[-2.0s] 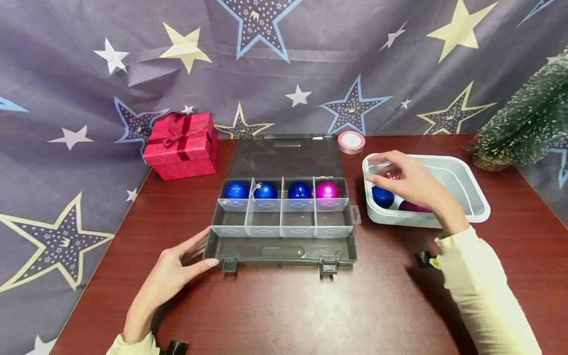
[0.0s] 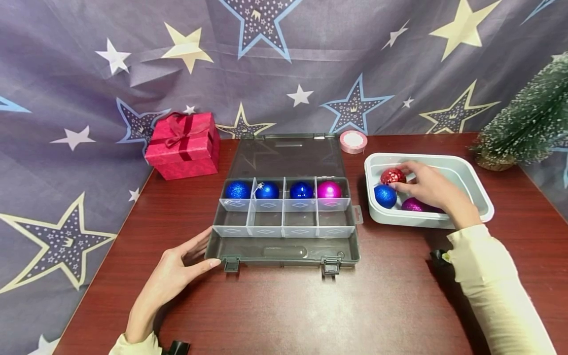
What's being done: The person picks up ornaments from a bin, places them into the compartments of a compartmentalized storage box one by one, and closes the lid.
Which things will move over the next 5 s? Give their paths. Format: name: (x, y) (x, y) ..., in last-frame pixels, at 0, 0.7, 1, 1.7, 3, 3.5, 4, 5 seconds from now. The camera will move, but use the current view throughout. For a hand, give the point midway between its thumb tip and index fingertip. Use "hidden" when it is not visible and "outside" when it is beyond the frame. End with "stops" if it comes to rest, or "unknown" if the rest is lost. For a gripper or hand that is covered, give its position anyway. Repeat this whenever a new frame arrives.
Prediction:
red glitter ball ornament: (393, 178) (396, 176) (396, 173) (389, 170) (349, 187) (336, 196) (334, 216) (334, 216)
right hand: (387, 178) (389, 174) (391, 171) (387, 169) (345, 187) (332, 194) (336, 195) (377, 182)

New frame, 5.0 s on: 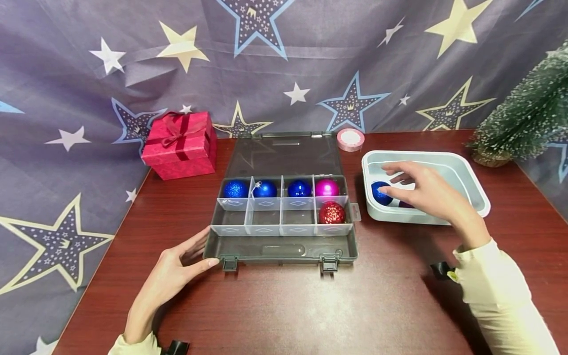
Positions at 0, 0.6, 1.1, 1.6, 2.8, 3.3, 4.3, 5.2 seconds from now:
blue glitter ball ornament: (382, 192) (382, 192) (382, 192) (382, 191) (387, 179) (382, 178) (351, 183) (323, 192)
right hand: (374, 180) (378, 187) (373, 189) (374, 190) (384, 178) (380, 176) (347, 181) (319, 190)

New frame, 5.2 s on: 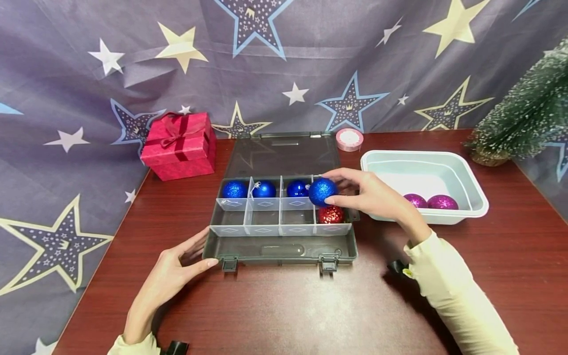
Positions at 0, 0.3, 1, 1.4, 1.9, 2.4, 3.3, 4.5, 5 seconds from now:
blue glitter ball ornament: (322, 192) (315, 196) (303, 201) (297, 214) stops
magenta glitter ball ornament: (414, 201) (414, 201) (414, 201) (414, 201) (414, 201) (414, 201) (399, 199) (392, 183) (382, 179)
right hand: (318, 190) (312, 193) (302, 196) (308, 195) (348, 186) (398, 187) (396, 198) (386, 181) (378, 178)

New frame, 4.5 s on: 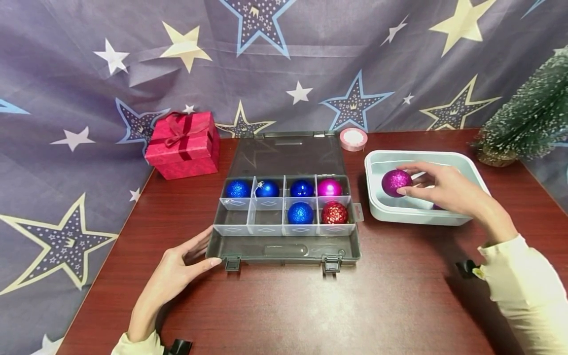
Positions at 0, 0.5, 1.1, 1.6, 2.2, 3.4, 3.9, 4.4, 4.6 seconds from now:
magenta glitter ball ornament: (397, 183) (387, 179) (360, 178) (329, 184) (306, 187) (271, 197) (269, 214) stops
right hand: (391, 181) (382, 178) (355, 177) (326, 180) (302, 185) (266, 194) (278, 190) (324, 181) (345, 179)

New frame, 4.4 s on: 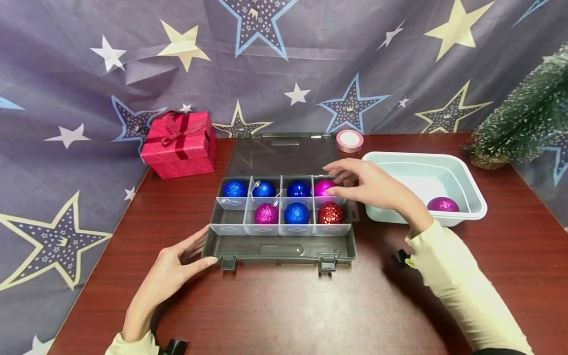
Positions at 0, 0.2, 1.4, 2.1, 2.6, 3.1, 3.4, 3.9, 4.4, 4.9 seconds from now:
magenta glitter ball ornament: (443, 205) (443, 205) (443, 205) (438, 203) (428, 204) (418, 201) (414, 195) (408, 185) (396, 177) (379, 174)
right hand: (321, 181) (342, 179) (426, 190) (434, 194) (425, 199) (411, 198) (409, 190) (404, 182) (393, 176) (375, 172)

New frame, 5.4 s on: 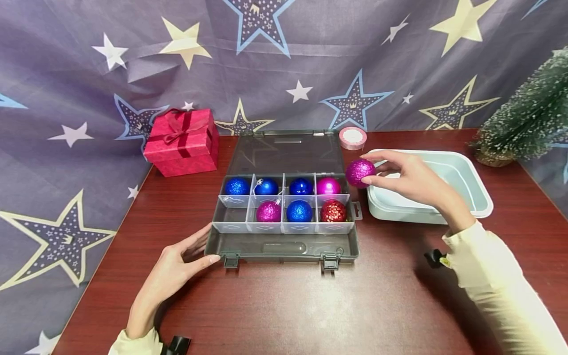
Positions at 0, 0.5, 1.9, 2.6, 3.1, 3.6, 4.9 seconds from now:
magenta glitter ball ornament: (360, 174) (337, 173) (283, 181) (252, 188) (238, 194) (234, 212) (234, 212)
left hand: (211, 238) (211, 238) (211, 238) (211, 237) (212, 237) (212, 237) (197, 166)
right hand: (356, 171) (333, 171) (278, 178) (245, 185) (231, 190) (232, 189) (324, 130)

